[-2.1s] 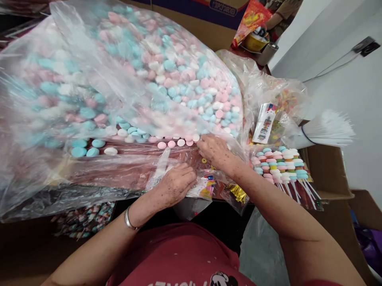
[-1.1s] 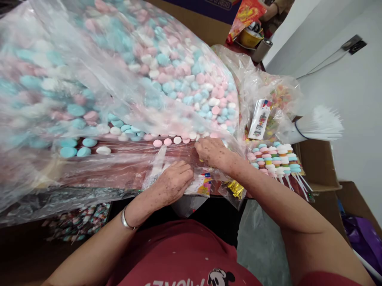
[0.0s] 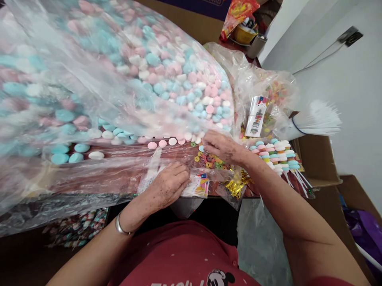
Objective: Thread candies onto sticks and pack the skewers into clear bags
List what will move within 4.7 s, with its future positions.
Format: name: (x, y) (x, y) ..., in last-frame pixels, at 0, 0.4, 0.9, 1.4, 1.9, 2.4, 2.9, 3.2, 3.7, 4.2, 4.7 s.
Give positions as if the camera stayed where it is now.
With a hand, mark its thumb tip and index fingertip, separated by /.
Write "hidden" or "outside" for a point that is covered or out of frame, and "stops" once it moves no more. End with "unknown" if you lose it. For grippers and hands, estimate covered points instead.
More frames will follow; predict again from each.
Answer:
right hand: (203, 146)/(203, 150) (210, 154)/(209, 157) (207, 159)/(206, 159) (214, 153)/(213, 154) (204, 147)/(201, 151) (201, 154)/(198, 156) (267, 156)/(269, 157) (271, 161)/(266, 160) (247, 154)/(240, 155) (248, 156)/(239, 154) (234, 175)/(227, 176)

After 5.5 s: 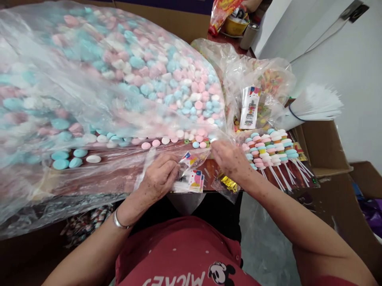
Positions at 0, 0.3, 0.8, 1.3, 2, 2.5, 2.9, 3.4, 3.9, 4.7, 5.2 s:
clear printed candy wrapper: (184, 163) (176, 154) (171, 151) (194, 189) (179, 157) (204, 187) (195, 185) (176, 184) (171, 191) (172, 191) hidden
marshmallow skewer with white bottom candies: hidden hidden hidden hidden hidden hidden (286, 151) (226, 171) (215, 183) (204, 188) (201, 186)
left hand: (177, 164)/(180, 171) (171, 158)/(174, 167) (168, 150)/(168, 157) (197, 188)/(201, 196) (182, 157)/(185, 162) (207, 186)/(210, 191) (202, 179)/(200, 185) (182, 179)/(174, 190) (180, 184)/(170, 194) (181, 188)/(175, 194) unknown
right hand: (215, 149)/(211, 153) (209, 148)/(207, 154) (205, 144)/(199, 142) (264, 176)/(258, 173) (204, 187)/(197, 188) (276, 182)/(275, 176) (292, 178)/(287, 170) (267, 180)/(259, 177) (258, 185)/(249, 181) (244, 183)/(237, 185) (243, 182)/(236, 183)

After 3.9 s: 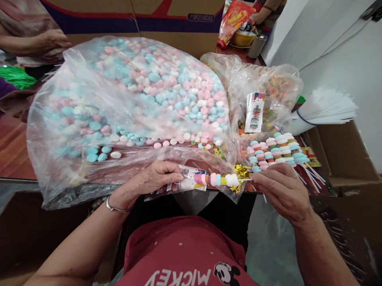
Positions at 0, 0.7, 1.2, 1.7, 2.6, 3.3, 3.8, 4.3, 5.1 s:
clear printed candy wrapper: (176, 184) (177, 185) hidden hidden (172, 147) (171, 146) (172, 152) (174, 153) (174, 156)
marshmallow skewer with white bottom candies: (216, 180) (206, 183) (203, 181) (195, 186) (180, 167) (179, 161) (181, 163) stops
right hand: (256, 182)/(247, 179) (243, 180)/(237, 182) (242, 179)/(236, 180) (226, 181)/(226, 190) (204, 196)/(197, 196) (200, 190)/(196, 193) (204, 187)/(197, 182) (201, 188)/(195, 195) (198, 185)/(193, 188)

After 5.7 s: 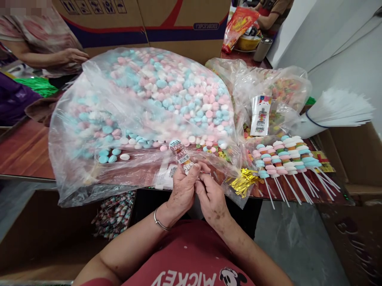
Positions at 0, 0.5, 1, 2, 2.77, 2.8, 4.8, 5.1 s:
clear printed candy wrapper: (182, 157) (183, 194) (177, 207) (199, 201) (213, 204) (212, 204) (192, 152) (184, 163)
marshmallow skewer with white bottom candies: (183, 159) (180, 180) (177, 207) (199, 201) (213, 204) (212, 204) (192, 152) (183, 165)
left hand: (202, 164)/(202, 166) (195, 197)/(191, 193) (196, 195)/(189, 209) (210, 192)/(202, 195) (229, 188)/(219, 191) (229, 188)/(219, 190) (179, 164)/(206, 185) (196, 178)/(195, 180)
right hand: (197, 181)/(193, 179) (198, 187)/(201, 194) (202, 198)/(190, 188) (246, 174)/(244, 179) (229, 187)/(223, 189) (228, 187)/(222, 190) (214, 181)/(210, 190) (186, 191)/(183, 195)

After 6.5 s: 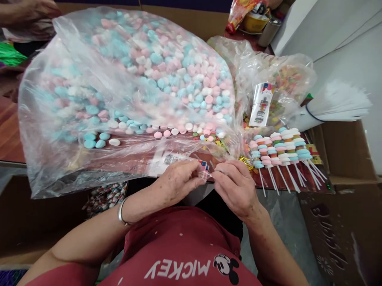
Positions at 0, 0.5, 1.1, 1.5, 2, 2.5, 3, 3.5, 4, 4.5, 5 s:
clear printed candy wrapper: (188, 172) (199, 189) (215, 200) (218, 188) (202, 180) (197, 181) (195, 180) (194, 185) (193, 188) (192, 195) (185, 179)
marshmallow skewer with pink bottom candies: hidden (266, 152) (266, 152) (266, 152) (276, 166) (243, 177) (240, 178) (234, 184) (225, 187) (222, 187) (217, 190)
left hand: (204, 180)/(204, 176) (200, 185)/(196, 190) (206, 186)/(206, 192) (211, 183)/(213, 187) (204, 175)/(203, 178) (200, 180)/(197, 183) (201, 178)/(195, 183) (198, 184)/(192, 185) (198, 185)/(195, 188) (208, 200)/(208, 195) (219, 205)/(240, 192)
right hand: (216, 177)/(210, 174) (212, 181)/(208, 182) (235, 188)/(231, 193) (270, 176)/(269, 173) (302, 185)/(296, 181) (278, 187)/(271, 184) (274, 188)/(268, 184) (267, 189)/(260, 189) (256, 188)/(252, 192) (253, 187)/(247, 189) (236, 190)/(233, 198)

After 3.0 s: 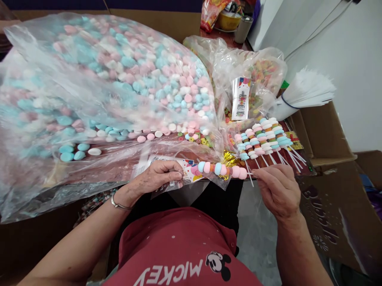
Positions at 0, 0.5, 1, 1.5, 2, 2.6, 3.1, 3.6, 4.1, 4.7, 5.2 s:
clear printed candy wrapper: (176, 178) (176, 183) (175, 186) (172, 192) (162, 177) (148, 155) (152, 144) (159, 141) (157, 141) (163, 137) (154, 140)
marshmallow skewer with pink bottom candies: (221, 170) (215, 177) (208, 181) (203, 181) (198, 184) (182, 168) (173, 166) (181, 162) (171, 166) (175, 160) (171, 163)
left hand: (185, 176)/(181, 181) (183, 182)/(178, 184) (184, 183)/(182, 186) (193, 196)/(194, 191) (202, 199)/(220, 184) (150, 144)/(156, 139) (167, 132)/(170, 140) (170, 143)/(174, 143) (168, 129)/(162, 131) (171, 139)/(173, 144) (159, 122)/(165, 128)
right hand: (255, 175)/(248, 172) (249, 177)/(242, 178) (239, 177)/(235, 182) (236, 177)/(231, 180) (221, 183)/(219, 191) (210, 184)/(204, 188) (192, 190)/(189, 197) (199, 187)/(193, 188) (186, 192)/(185, 199) (190, 186)/(184, 188) (188, 187)/(185, 195)

